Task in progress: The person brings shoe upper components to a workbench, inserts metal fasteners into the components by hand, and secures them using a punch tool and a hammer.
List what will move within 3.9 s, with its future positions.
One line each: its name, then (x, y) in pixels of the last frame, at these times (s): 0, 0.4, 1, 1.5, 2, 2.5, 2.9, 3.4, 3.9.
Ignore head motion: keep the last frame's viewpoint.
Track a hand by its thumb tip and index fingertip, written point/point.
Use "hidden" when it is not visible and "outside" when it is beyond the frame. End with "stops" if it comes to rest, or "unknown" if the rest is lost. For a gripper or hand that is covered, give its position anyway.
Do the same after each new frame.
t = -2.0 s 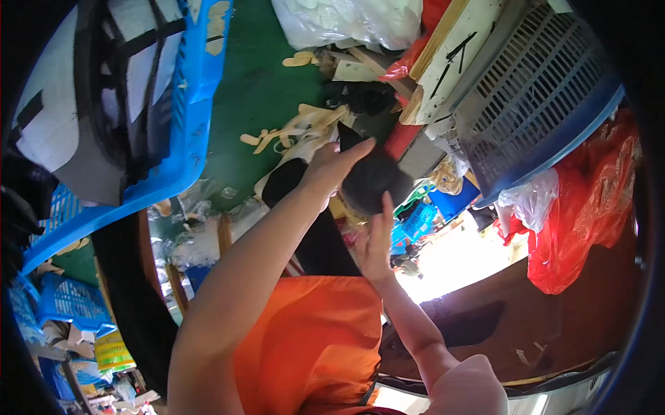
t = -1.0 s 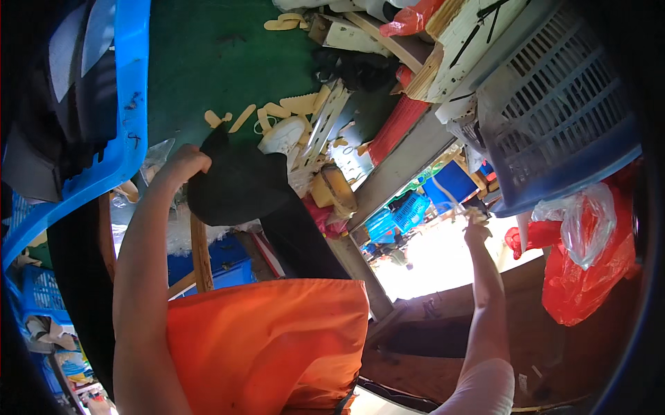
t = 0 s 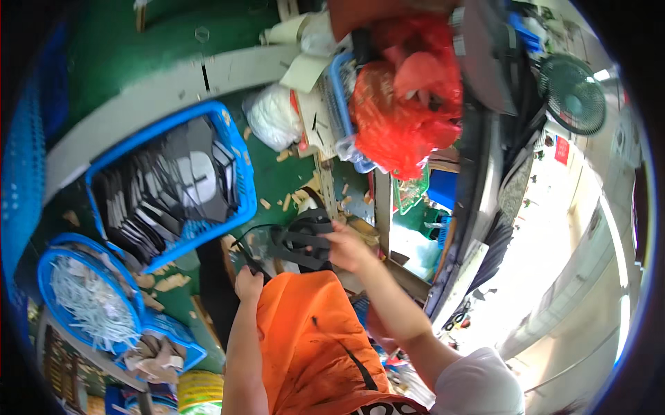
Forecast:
black leather shoe upper: (256, 270) (221, 264) (328, 242) (548, 263) (476, 272) stops
wooden stool with woven seat: hidden hidden hidden (261, 342) (236, 326) (232, 325) (232, 325) (232, 325) (228, 330)
left hand: (259, 272)/(252, 271) (221, 278)/(217, 267) (338, 286)/(340, 253) (564, 254)/(565, 255) (492, 273)/(500, 265) (439, 301)/(441, 301) (437, 299)/(437, 301) (433, 301)/(435, 302) (444, 296)/(450, 294)
right hand: (324, 227)/(319, 214) (415, 113)/(409, 103) (374, 205)/(374, 195) (287, 325)/(291, 316) (282, 312)/(269, 306) (283, 352)/(282, 361) (282, 345)/(283, 346) (293, 337)/(297, 337) (247, 333)/(248, 320)

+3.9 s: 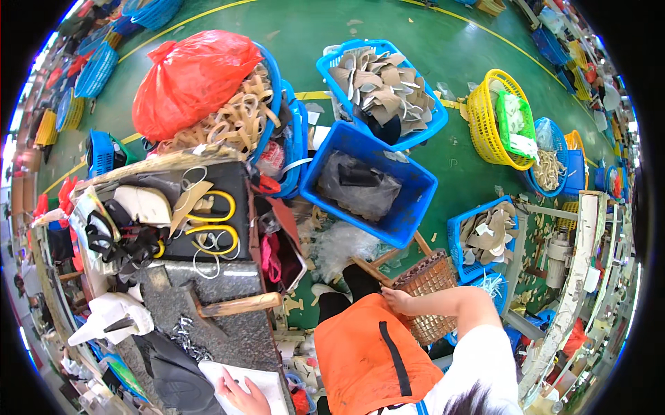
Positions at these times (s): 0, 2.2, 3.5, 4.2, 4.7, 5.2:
left hand: (246, 381)/(222, 370) outside outside outside outside (277, 405)/(256, 414)
right hand: (415, 310)/(405, 308) (298, 290)/(294, 283) outside outside outside (249, 388)/(234, 391)

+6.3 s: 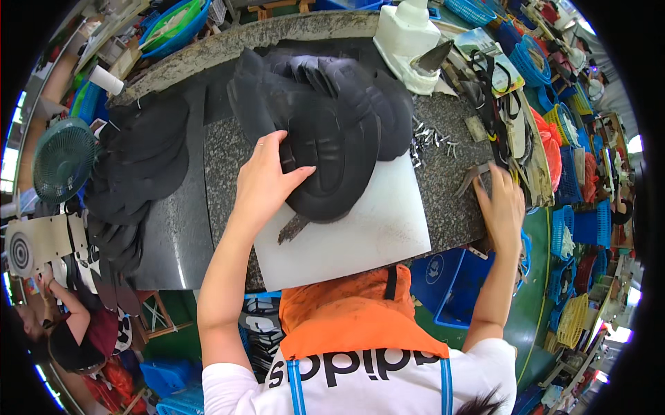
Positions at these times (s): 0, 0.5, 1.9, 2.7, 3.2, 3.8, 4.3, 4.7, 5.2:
black leather shoe upper: (324, 156) (272, 181) (345, 246) (346, 247) (350, 247) hidden hidden hidden hidden
black leather shoe upper: hidden (296, 124) (296, 124) (296, 124) (304, 122) (335, 223) (337, 230) (337, 228) (339, 235)
black leather shoe upper: (393, 116) (393, 116) (393, 116) (393, 116) (393, 116) (393, 116) (393, 116) (393, 116) (378, 102)
hammer with wooden handle: (478, 184) (483, 188) (383, 221) (411, 180) (344, 153) (360, 260) (395, 150) (392, 113) (387, 151)
thin metal punch tool: (241, 214) (216, 181) (304, 205) (310, 201) (312, 210) (281, 172) (297, 175) (303, 170) (344, 258)
left hand: (297, 168)/(283, 133) (240, 177)/(230, 153) (316, 208)/(313, 202) (320, 204)/(321, 200) (324, 214)/(324, 208) (288, 175)/(288, 164) (303, 179)/(305, 172) (312, 173)/(312, 168) (349, 261)/(352, 259)
right hand: (479, 190)/(487, 169) (481, 202)/(485, 195) (398, 239)/(407, 227) (416, 213)/(418, 190) (378, 149)/(384, 145) (391, 240)/(380, 227) (402, 190)/(401, 165) (392, 161)/(385, 143) (411, 144)/(414, 132)

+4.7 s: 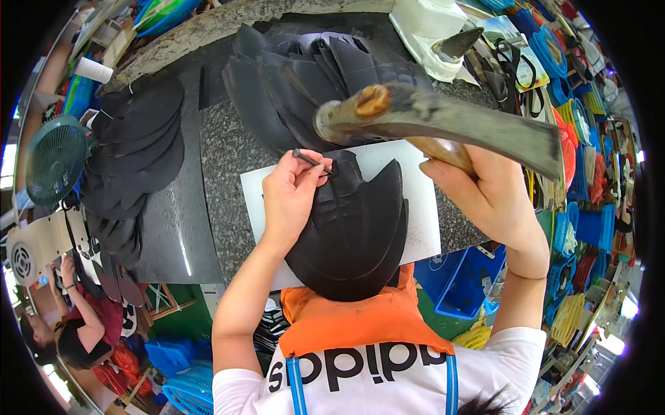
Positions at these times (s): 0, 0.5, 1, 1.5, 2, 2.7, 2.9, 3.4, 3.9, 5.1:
black leather shoe upper: (346, 226) (347, 234) (353, 248) hidden hidden hidden hidden hidden hidden hidden
black leather shoe upper: (390, 73) (395, 85) (383, 95) (347, 213) (347, 228) (348, 217) (343, 235) (349, 244) hidden hidden
black leather shoe upper: hidden hidden hidden (391, 82) (391, 82) (391, 82) (381, 76) (329, 71) (331, 229) (338, 230)
hammer with wooden handle: (431, 133) (408, 145) (383, 190) (364, 285) (391, 171) (415, 115) (407, 136) (348, 133) (349, 304) (425, 171)
thin metal punch tool: (310, 161) (352, 257) (278, 230) (305, 159) (309, 159) (338, 234) (341, 272) (329, 267) (288, 164) (297, 165)
left hand: (320, 165)/(321, 158) (356, 259)/(360, 258) (297, 230)/(294, 224) (313, 161)/(315, 153) (316, 161)/(322, 159) (340, 239)/(344, 231) (342, 280)/(348, 277) (332, 278)/(334, 277) (295, 170)/(295, 160) (308, 165)/(309, 162)
right hand: (416, 173)/(409, 149) (428, 134)/(433, 122) (411, 166)/(406, 152) (390, 264)/(383, 247) (400, 186)/(413, 161) (426, 125)/(437, 110) (427, 128)/(425, 112) (376, 131)/(365, 115) (379, 271)/(372, 259) (416, 184)/(414, 149)

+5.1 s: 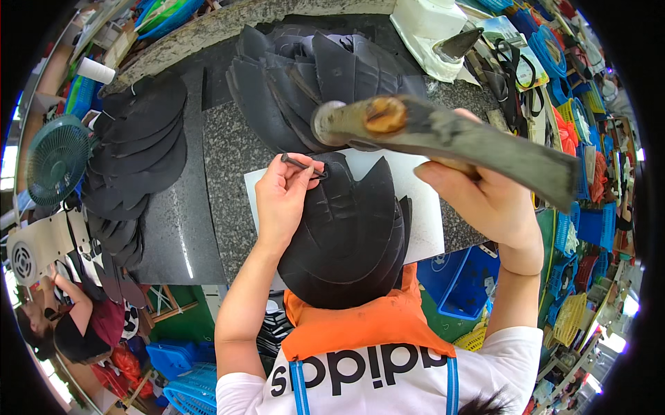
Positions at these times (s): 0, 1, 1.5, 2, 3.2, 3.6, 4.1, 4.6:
black leather shoe upper: (341, 228) (343, 231) (336, 227) (337, 223) (349, 257) (355, 272) (348, 255) (353, 268)
hammer with wooden handle: (436, 140) (443, 158) (482, 188) (498, 199) stops
thin metal punch tool: (299, 165) (299, 172) (258, 182) (279, 204) (341, 278) (338, 290) (308, 231) (309, 258)
small metal buckle fastener: hidden hidden hidden hidden (354, 256) (350, 270) (361, 250) (362, 260)
left hand: (310, 165)/(311, 161) (305, 174)/(309, 167) (266, 191)/(266, 178) (298, 229)/(284, 189) (346, 272)/(346, 255) (338, 272)/(355, 255) (333, 266)/(335, 222) (341, 283)/(351, 251)
right hand: (418, 179)/(416, 145) (395, 197)/(400, 156) (479, 199)/(489, 185) (442, 180)/(442, 164) (356, 260)/(358, 254) (352, 270)/(356, 274) (364, 256)/(371, 249) (363, 264)/(372, 262)

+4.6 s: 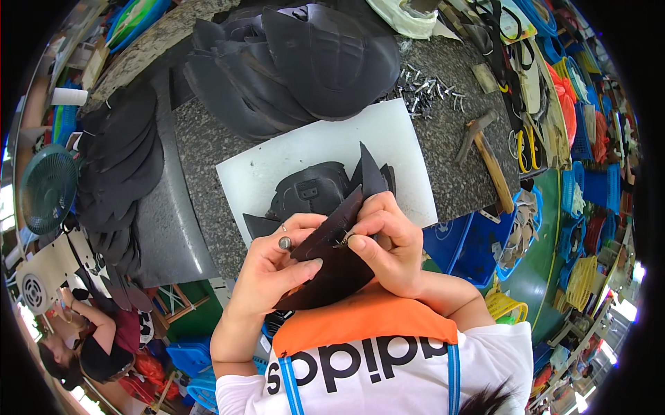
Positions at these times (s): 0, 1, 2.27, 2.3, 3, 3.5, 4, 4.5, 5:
black leather shoe upper: (332, 249) (172, 174) (267, 130) (265, 130) (241, 146) (265, 208) (278, 209) (272, 213) (272, 208)
hammer with wooden handle: (485, 154) (480, 139) (257, 162) (257, 165) (277, 167) (267, 179) (234, 167) (198, 193) (227, 176)
thin metal punch tool: (285, 244) (128, 170) hidden hidden hidden (245, 194) hidden hidden hidden
small metal buckle fastener: (342, 240) (178, 170) hidden hidden hidden (243, 162) (252, 162) (247, 162) (242, 162)
left hand: (320, 266)/(328, 231) (149, 175)/(149, 148) (259, 214)/(263, 193) (259, 214)/(263, 193) (234, 203)/(232, 192) (243, 199)/(233, 182) (253, 209)/(255, 179) (253, 204)/(253, 180) (246, 201)/(247, 185)
right hand: (343, 244)/(353, 240) (494, 164)/(498, 148) (318, 172)/(331, 148) (318, 175)/(333, 150) (343, 163)/(349, 139) (329, 176)/(335, 151) (301, 168)/(316, 146) (274, 158)/(270, 143) (284, 173)/(302, 151)

